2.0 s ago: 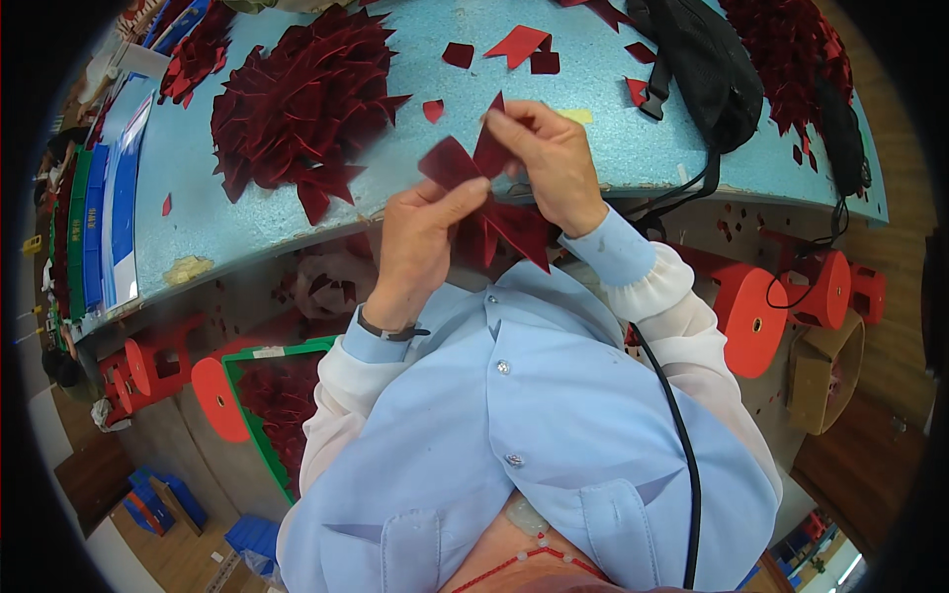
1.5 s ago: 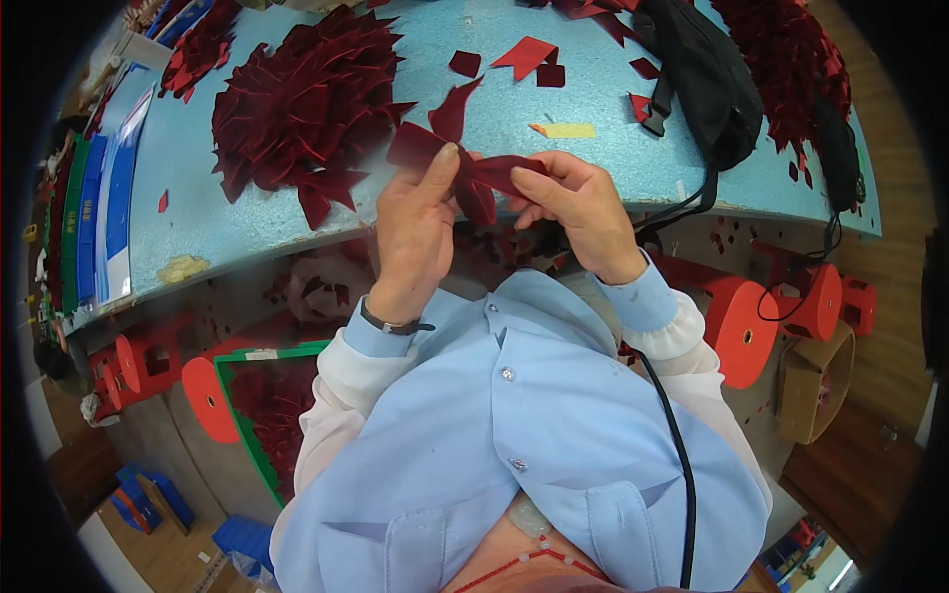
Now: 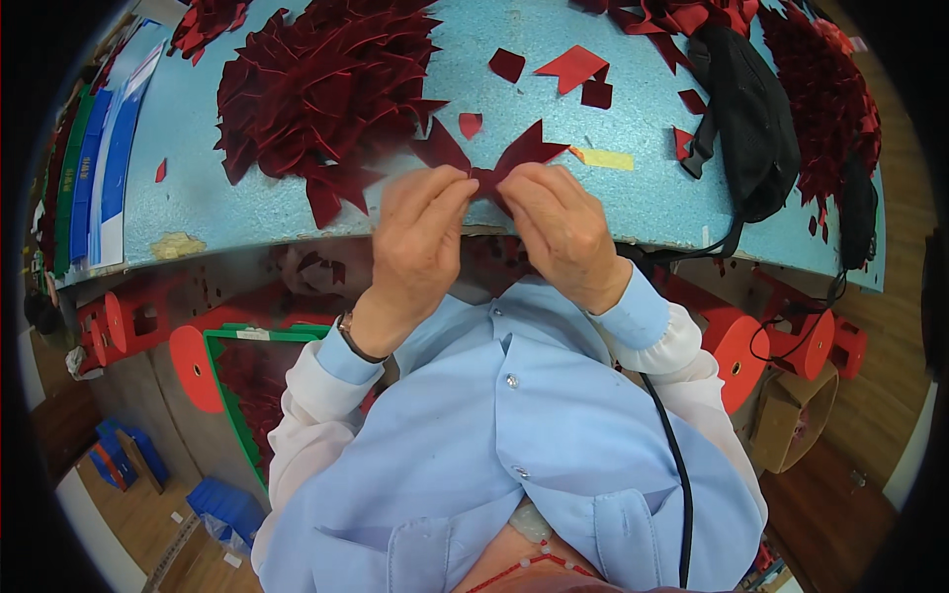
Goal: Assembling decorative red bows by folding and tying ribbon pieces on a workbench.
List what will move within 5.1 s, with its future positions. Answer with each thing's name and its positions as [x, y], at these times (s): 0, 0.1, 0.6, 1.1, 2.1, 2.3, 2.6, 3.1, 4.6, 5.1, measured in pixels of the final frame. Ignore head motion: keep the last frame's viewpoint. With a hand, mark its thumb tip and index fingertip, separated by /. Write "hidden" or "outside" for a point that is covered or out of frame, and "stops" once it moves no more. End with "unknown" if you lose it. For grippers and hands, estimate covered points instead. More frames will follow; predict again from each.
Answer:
dark red velvet ribbon bow: [483, 178] [478, 175] [480, 173] [472, 177] [500, 178] [484, 186] [503, 180] [481, 181] [464, 232] [456, 245]
left hand: [450, 199]/[459, 174] [456, 203]/[470, 180] [457, 199]/[467, 165] [455, 196]/[459, 162] [489, 225]/[500, 184] [497, 237]/[508, 191] [497, 242]/[511, 195] [428, 216]/[425, 196] [458, 238]/[465, 213] [450, 245]/[456, 224]
right hand: [516, 202]/[507, 184] [505, 202]/[494, 184] [491, 199]/[486, 179] [487, 195]/[488, 181] [536, 134]/[528, 126] [499, 134]/[502, 133] [547, 123]/[548, 121] [550, 196]/[554, 182] [553, 228]/[554, 235] [539, 226]/[537, 232]

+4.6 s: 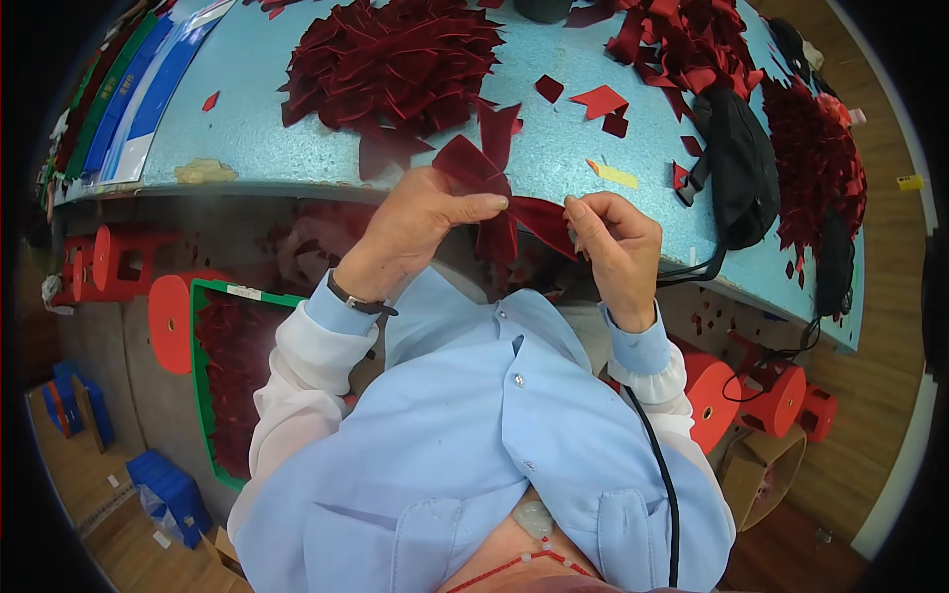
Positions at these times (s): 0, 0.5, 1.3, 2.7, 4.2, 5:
dark red velvet ribbon bow: [501, 197] [491, 207] [516, 229] [530, 208] stops
left hand: [498, 197]/[504, 184] [488, 204]/[493, 192] [500, 212]/[529, 223] [516, 195]/[518, 199] [510, 191]/[522, 190] [516, 192]/[528, 196]
right hand: [575, 206]/[572, 216] [563, 205]/[557, 213] [549, 216]/[533, 201] [545, 200]/[546, 199] [563, 239]/[575, 218] [559, 239]/[569, 220]

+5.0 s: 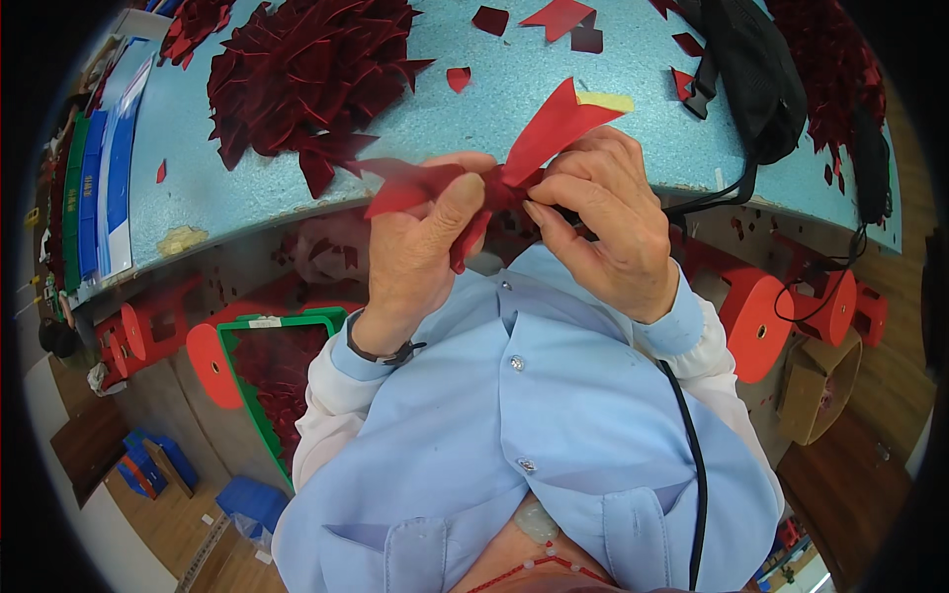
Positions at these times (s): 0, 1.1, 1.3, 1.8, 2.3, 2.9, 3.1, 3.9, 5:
dark red velvet ribbon bow: [500, 190] [514, 217] [509, 216] [507, 218] [511, 211] [497, 223] [493, 224] [493, 230] [509, 215]
left hand: [468, 172]/[489, 166] [485, 212]/[504, 198] [478, 203]/[503, 193] [475, 189]/[496, 187] [412, 194]/[414, 179] [474, 249]/[463, 227] [477, 254]/[464, 229] [464, 245]/[408, 236] [464, 218]/[436, 205]
right hand: [543, 207]/[546, 187] [557, 231]/[551, 215] [558, 231]/[549, 212] [552, 236]/[546, 217] [562, 232]/[555, 210] [553, 228]/[544, 213] [549, 229]/[538, 214] [554, 234]/[535, 220] [559, 227]/[551, 211]

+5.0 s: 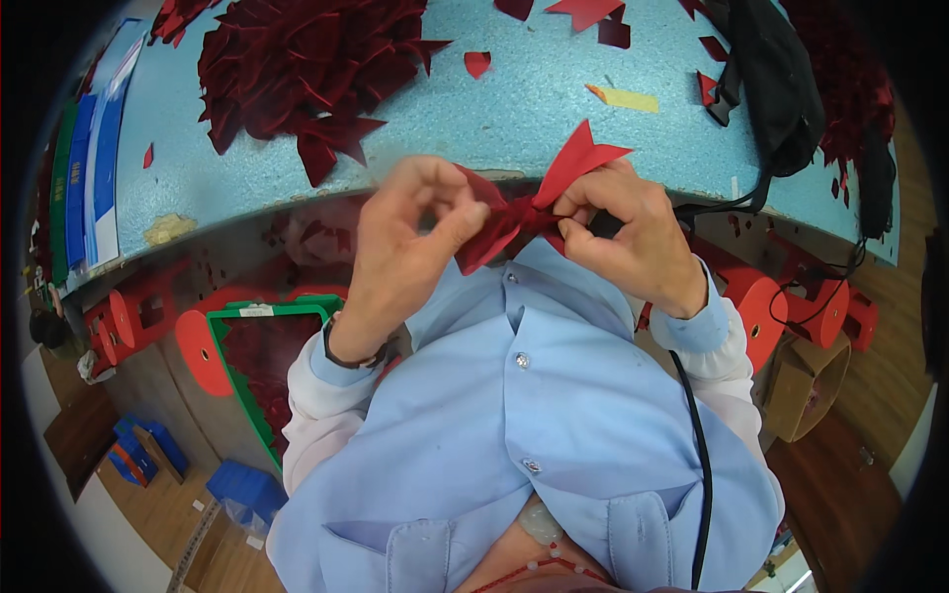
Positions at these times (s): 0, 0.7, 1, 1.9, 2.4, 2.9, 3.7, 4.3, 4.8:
dark red velvet ribbon bow: [529, 215] [535, 235] [535, 247] [537, 239] [539, 236] [529, 227] [539, 211] [524, 213] [532, 201]
left hand: [482, 216]/[451, 200] [535, 259]/[536, 235] [537, 244]/[541, 199] [523, 186]/[537, 156] [505, 172]/[511, 140] [520, 191]/[532, 159] [495, 155]/[503, 134] [525, 152]/[533, 135] [543, 188]/[548, 179]
right hand: [578, 228]/[572, 213] [596, 212]/[589, 187] [583, 211]/[579, 194] [576, 199]/[569, 185] [587, 191]/[576, 174] [571, 197]/[560, 168] [582, 190]/[569, 157] [577, 156]/[581, 131] [575, 154]/[569, 149]

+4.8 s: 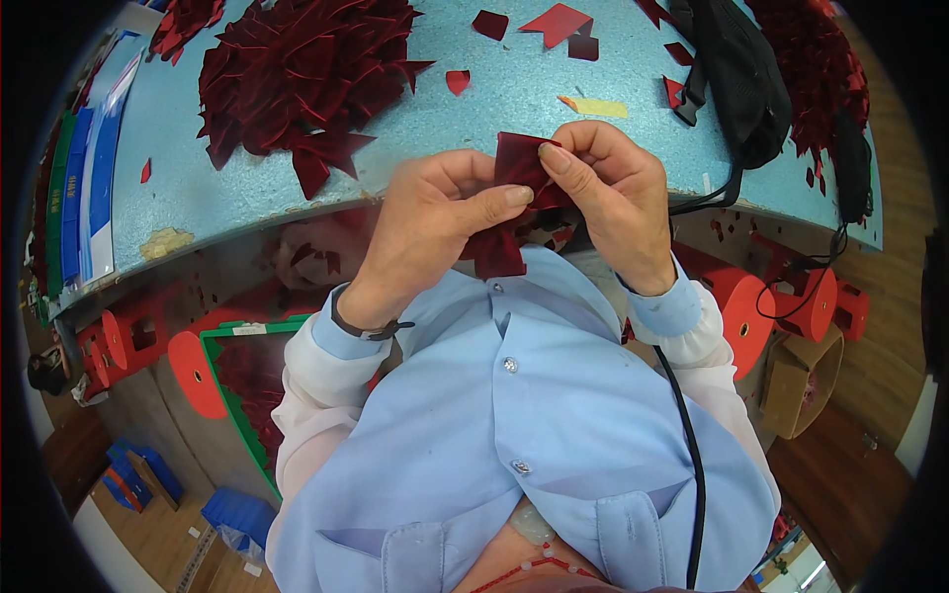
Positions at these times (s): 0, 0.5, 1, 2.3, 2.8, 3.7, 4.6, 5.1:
dark red velvet ribbon bow: [512, 203] [518, 222] [525, 207] [507, 193] [519, 181] [523, 181] stops
left hand: [520, 190]/[526, 183] [533, 216]/[532, 205] [518, 209]/[521, 200] [500, 170]/[507, 164] [506, 220]/[507, 172] [503, 213]/[501, 202] stops
right hand: [549, 158]/[544, 154] [531, 166]/[528, 163] [569, 112]/[560, 114] [533, 221]/[522, 182] [546, 209]/[535, 176] [526, 191]/[518, 186] [515, 188]/[514, 180] [532, 169]/[511, 169]

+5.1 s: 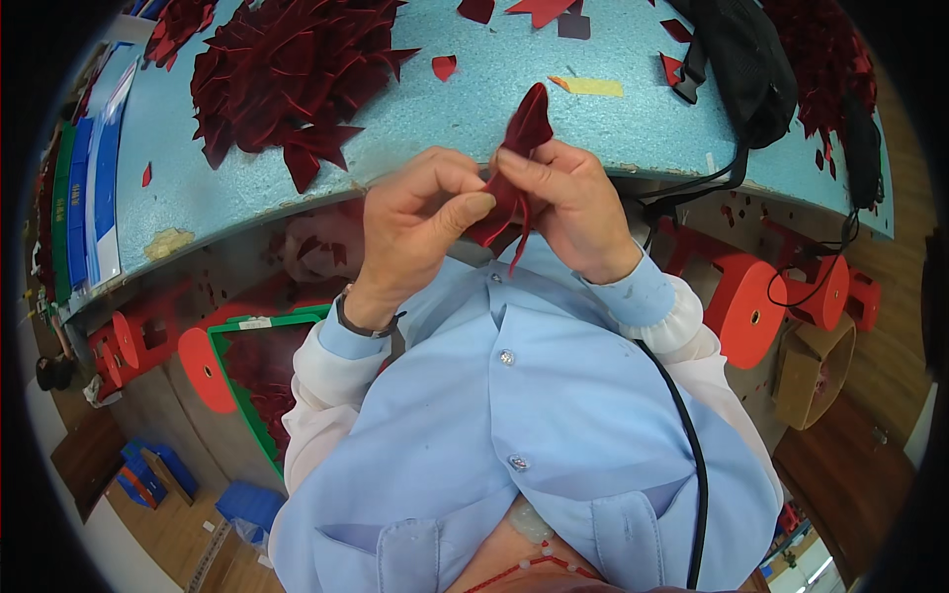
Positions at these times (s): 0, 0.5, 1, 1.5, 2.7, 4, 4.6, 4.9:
dark red velvet ribbon bow: [515, 170] [526, 161] [508, 155] [507, 178] [503, 183] [505, 177] [492, 146] [492, 151]
left hand: [486, 196]/[485, 188] [492, 194]/[503, 176] [492, 161]/[495, 157] [507, 171]/[517, 173] [510, 184]/[509, 180] [505, 177]/[510, 172] [491, 144]/[495, 142] [482, 190]/[483, 141]
right hand: [519, 151]/[500, 152] [527, 154]/[516, 146] [499, 178]/[511, 153] [534, 143]/[528, 130] [540, 137]/[535, 150] [536, 127]/[530, 96] [509, 169]/[510, 156] [506, 167]/[504, 153]

